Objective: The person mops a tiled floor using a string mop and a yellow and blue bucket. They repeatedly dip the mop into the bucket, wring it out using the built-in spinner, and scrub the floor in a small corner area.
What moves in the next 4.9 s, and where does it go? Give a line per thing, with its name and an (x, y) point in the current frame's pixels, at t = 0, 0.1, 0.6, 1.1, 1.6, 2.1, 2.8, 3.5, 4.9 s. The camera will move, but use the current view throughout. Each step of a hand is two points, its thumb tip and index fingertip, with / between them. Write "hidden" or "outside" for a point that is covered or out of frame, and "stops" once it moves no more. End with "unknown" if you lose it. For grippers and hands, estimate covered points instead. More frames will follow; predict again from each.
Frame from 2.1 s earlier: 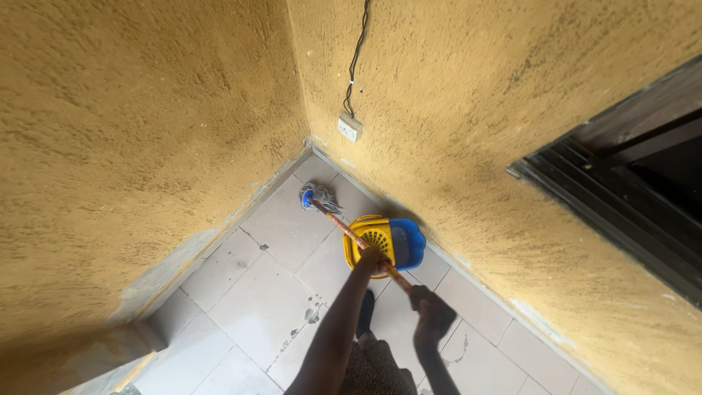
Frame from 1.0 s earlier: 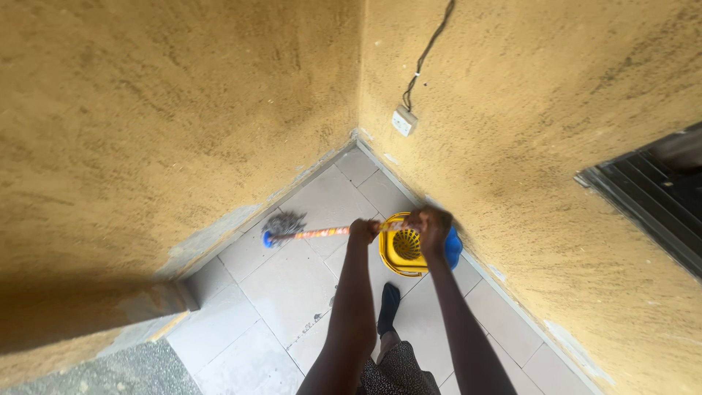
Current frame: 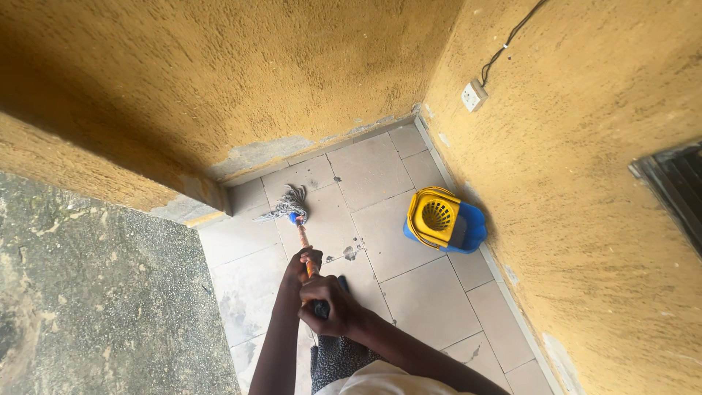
string mop with orange patterned handle: (305, 244) (321, 247) (365, 290) (350, 216) (348, 178) (293, 203) (284, 304) (235, 367) outside
left hand: (312, 242)/(304, 253) (330, 243)/(323, 252) (371, 287)/(364, 296) (365, 220)/(359, 228) (379, 187)/(382, 186) (327, 202)/(327, 202) (313, 283)/(311, 290) (260, 344)/(261, 360) (338, 389)/outside
right hand: (306, 309)/(317, 308) (332, 313)/(342, 315) outside (374, 276)/(378, 279) (422, 209)/(423, 210) (364, 208)/(362, 215) (340, 346)/(348, 353) outside outside

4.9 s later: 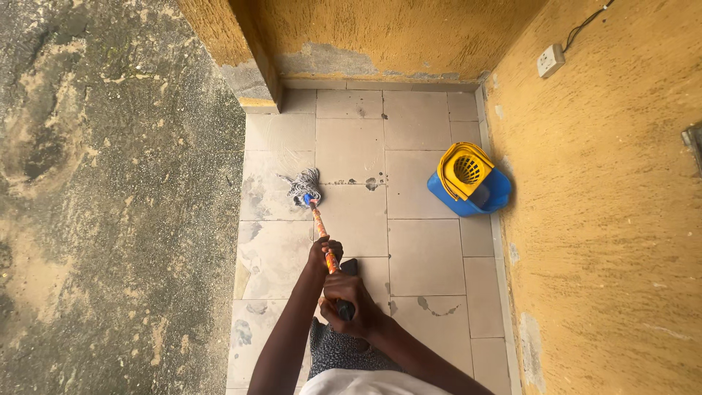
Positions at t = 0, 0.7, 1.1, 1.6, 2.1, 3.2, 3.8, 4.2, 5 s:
string mop with orange patterned handle: (321, 229) (355, 143) (410, 166) (455, 141) (479, 134) (539, 59) (482, 66) (440, 70) (394, 70)
left hand: (331, 230)/(323, 243) (357, 160)/(355, 169) (403, 191)/(394, 199) (437, 165)/(429, 169) (459, 155)/(453, 159) (562, 91)/(559, 94) (497, 97)/(503, 100) (449, 95)/(450, 96) (400, 99)/(394, 108)
right hand: (325, 307)/(340, 308) (381, 177)/(394, 184) (411, 199)/(428, 206) (436, 189)/(448, 191) (478, 148)/(488, 152) (585, 88)/(578, 89) (551, 106)/(551, 108) (506, 80)/(507, 83) (427, 77)/(434, 85)

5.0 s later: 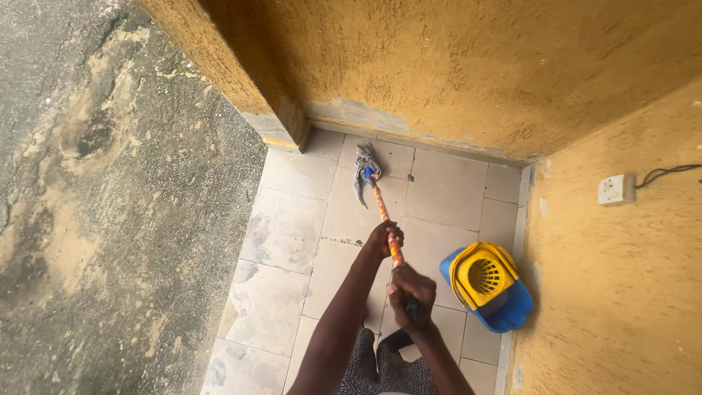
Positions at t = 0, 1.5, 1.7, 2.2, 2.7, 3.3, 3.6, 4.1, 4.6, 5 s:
string mop with orange patterned handle: (384, 213) (284, 261) (296, 305) (349, 349) (371, 356) outside (468, 360) (499, 323) (499, 304) (511, 251)
left hand: (398, 217)/(389, 227) (315, 243)/(320, 246) (326, 272)/(328, 273) (377, 317)/(373, 327) (385, 326)/(381, 336) (440, 369)/(429, 376) (461, 342)/(450, 348) (482, 309)/(477, 311) (472, 299)/(465, 300) (478, 260)/(468, 257)
right hand: (392, 286)/(401, 292) (333, 281)/(346, 294) (348, 313)/(363, 329) outside outside outside outside outside (543, 391)/outside (516, 280)/(526, 304)

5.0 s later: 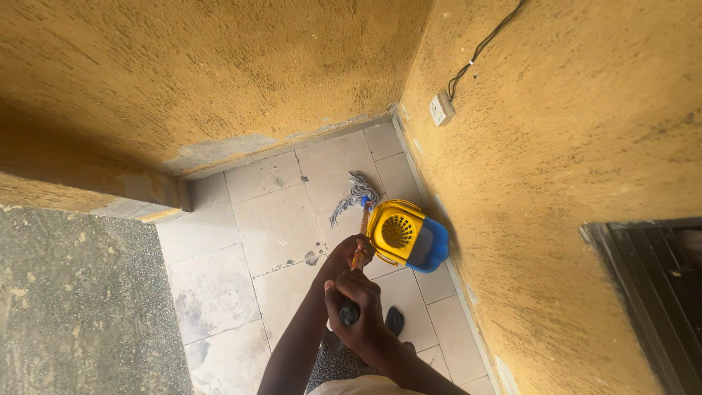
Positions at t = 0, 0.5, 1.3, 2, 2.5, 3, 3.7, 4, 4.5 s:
string mop with orange patterned handle: (364, 229) (395, 183) (393, 242) (495, 268) (575, 316) (633, 271) (470, 233) (513, 228) (428, 236)
left hand: (370, 237)/(360, 241) (413, 189)/(405, 195) (408, 224)/(402, 232) (532, 154)/(504, 174) outside/(654, 253) (647, 237)/(608, 255) (461, 218)/(467, 215) (499, 220)/(498, 208) (420, 232)/(434, 229)
right hand: (329, 284)/(344, 300) (395, 224)/(398, 232) (441, 291)/(438, 303) outside unknown

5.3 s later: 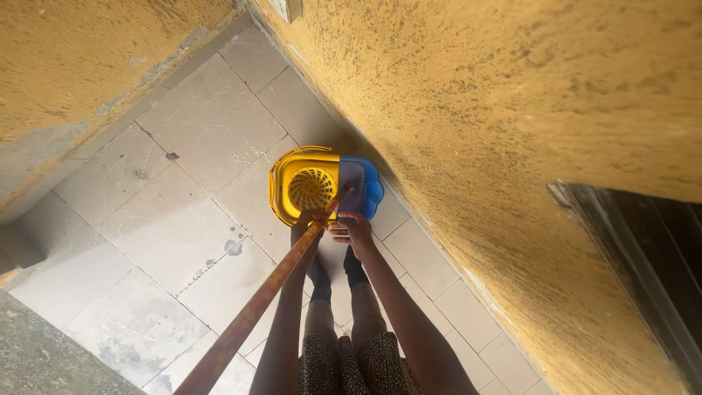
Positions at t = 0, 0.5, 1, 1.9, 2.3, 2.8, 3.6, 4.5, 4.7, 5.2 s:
string mop with orange patterned handle: (306, 241) (322, 264) (326, 272) (337, 265) (341, 263) (351, 257) (345, 258) (350, 250) (348, 248) (347, 254)
left hand: (323, 224)/(321, 216) (322, 233)/(323, 232) (346, 211)/(352, 210) (341, 231)/(349, 233) (342, 217)/(355, 220) (352, 193)/(361, 197) (360, 195)/(366, 198) (365, 187)/(372, 189) (363, 186)/(371, 188) (373, 189)/(378, 194)
right hand: (340, 220)/(338, 216) (336, 216)/(332, 219) (333, 242)/(325, 250) (356, 183)/(356, 188) (367, 187)/(362, 192) (369, 191)/(366, 194) (364, 185)/(359, 186) (372, 168)/(357, 177) (372, 172)/(360, 178) (365, 180)/(358, 181)

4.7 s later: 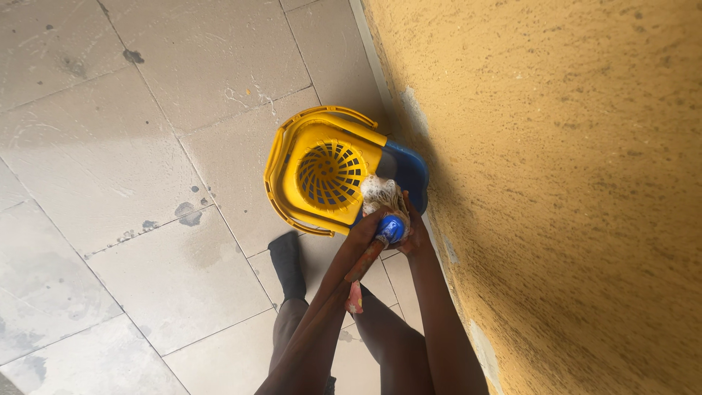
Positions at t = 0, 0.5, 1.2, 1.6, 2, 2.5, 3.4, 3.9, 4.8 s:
string mop with orange patterned handle: (333, 301) (329, 315) (347, 311) (341, 315) (336, 317) (326, 316) (327, 317) (324, 317) (350, 383)
left hand: (387, 209)/(395, 214) (407, 226)/(410, 236) (410, 220)/(412, 231) (405, 220)/(411, 217) (408, 221)/(409, 215) (407, 229)/(410, 224) (409, 220)/(416, 217) (417, 235)/(422, 231) (432, 270)/(415, 255)
right hand: (408, 193)/(385, 194) (391, 201)/(378, 196) (386, 203)/(389, 178) (390, 200)/(390, 183) (414, 183)/(381, 189) (398, 193)/(393, 193) (393, 191)/(389, 191) (418, 186)/(395, 183) (399, 202)/(413, 206)

